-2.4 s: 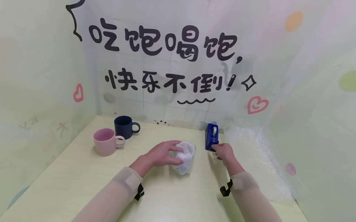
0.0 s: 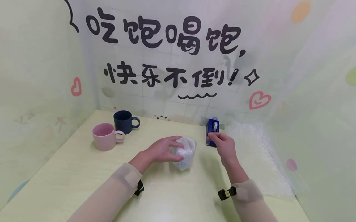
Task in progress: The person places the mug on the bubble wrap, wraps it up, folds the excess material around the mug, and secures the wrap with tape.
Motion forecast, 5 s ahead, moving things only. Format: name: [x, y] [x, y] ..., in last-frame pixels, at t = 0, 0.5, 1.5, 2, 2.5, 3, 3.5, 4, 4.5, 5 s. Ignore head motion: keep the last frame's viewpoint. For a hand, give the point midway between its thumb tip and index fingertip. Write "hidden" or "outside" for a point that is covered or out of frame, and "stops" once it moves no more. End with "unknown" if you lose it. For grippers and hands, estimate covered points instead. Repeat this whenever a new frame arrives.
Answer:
strip of clear tape: [209, 134] [191, 132] [184, 132] [183, 136] [180, 139] [179, 140] [182, 139] [183, 140] hidden hidden
left hand: [178, 153] [176, 146] [180, 150] [180, 151] [180, 151] [180, 151] [179, 148] [178, 148] [176, 135] [173, 139]
right hand: [203, 134] [188, 130] [181, 129] [181, 134] [179, 138] [179, 139] [179, 138] [182, 137] [179, 155] [180, 165]

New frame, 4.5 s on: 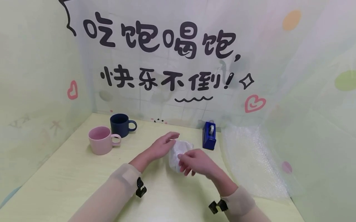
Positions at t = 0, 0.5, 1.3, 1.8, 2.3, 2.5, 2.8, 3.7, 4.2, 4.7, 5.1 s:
bubble-wrapped white mug: [180, 155] [179, 153] [182, 149] [188, 133] [189, 127] stops
clear bubble wrap sheet: [253, 160] [253, 160] [253, 160] [253, 160] [253, 160] [253, 160] [253, 160] [254, 160] [257, 156] [228, 148] [188, 161]
left hand: [173, 138] [170, 142] [171, 145] [174, 134] [177, 132] [177, 133] [172, 137] unknown
right hand: [176, 158] [177, 168] [190, 155] [191, 139] [191, 133] [192, 133] [205, 137] [239, 170] [235, 156] [208, 157] [193, 178]

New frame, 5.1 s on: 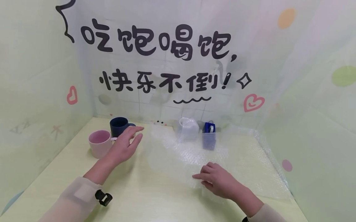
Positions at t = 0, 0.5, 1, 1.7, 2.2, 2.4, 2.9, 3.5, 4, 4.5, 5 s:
pink mug: [100, 144] [100, 144] [100, 144] [100, 144] [102, 143] [102, 143] [101, 143] [109, 129] [168, 133] [182, 155] [182, 159]
clear bubble wrap sheet: [188, 162] [172, 174] stops
left hand: [139, 133] [143, 170] [141, 170] [133, 142] [96, 133] [95, 138] [95, 142] [109, 129] [163, 133] [178, 153] [178, 156]

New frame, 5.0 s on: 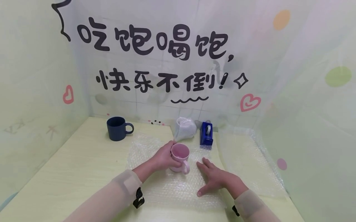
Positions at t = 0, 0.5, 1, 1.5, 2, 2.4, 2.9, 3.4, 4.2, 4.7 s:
clear bubble wrap sheet: [169, 175] [169, 175] [170, 173] [169, 174] [168, 175] [168, 174] [166, 175] [165, 174] [173, 180] [175, 180]
left hand: [175, 155] [175, 156] [175, 156] [175, 156] [175, 156] [175, 156] [166, 149] [132, 136] [166, 139] [172, 150]
right hand: [193, 177] [197, 159] [204, 153] [194, 147] [180, 155] [183, 151] [184, 154] stops

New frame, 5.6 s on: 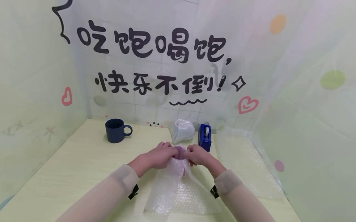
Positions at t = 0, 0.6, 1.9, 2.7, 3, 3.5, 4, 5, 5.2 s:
clear bubble wrap sheet: [177, 182] [174, 181] [180, 175] [178, 163] [176, 160] [175, 160] [175, 162] stops
left hand: [167, 158] [166, 158] [166, 159] [165, 158] [167, 155] [169, 149] [168, 157] [169, 160] [170, 160]
right hand: [183, 156] [181, 154] [170, 200] [167, 157] [169, 147] [176, 153] [173, 160] [174, 156] [180, 151]

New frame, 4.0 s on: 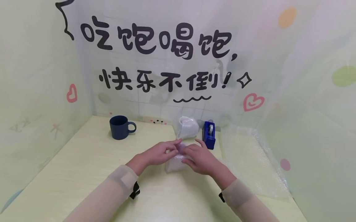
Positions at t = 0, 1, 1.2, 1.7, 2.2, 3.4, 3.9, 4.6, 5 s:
clear bubble wrap sheet: [179, 160] [180, 161] [181, 160] [177, 170] [176, 172] [179, 170] [177, 158] stops
left hand: [172, 154] [173, 157] [174, 157] [167, 148] [170, 150] [172, 151] [172, 151] [171, 150] [169, 144]
right hand: [177, 157] [178, 153] [184, 148] [179, 156] [177, 155] [178, 188] [174, 157] [177, 150] [177, 149]

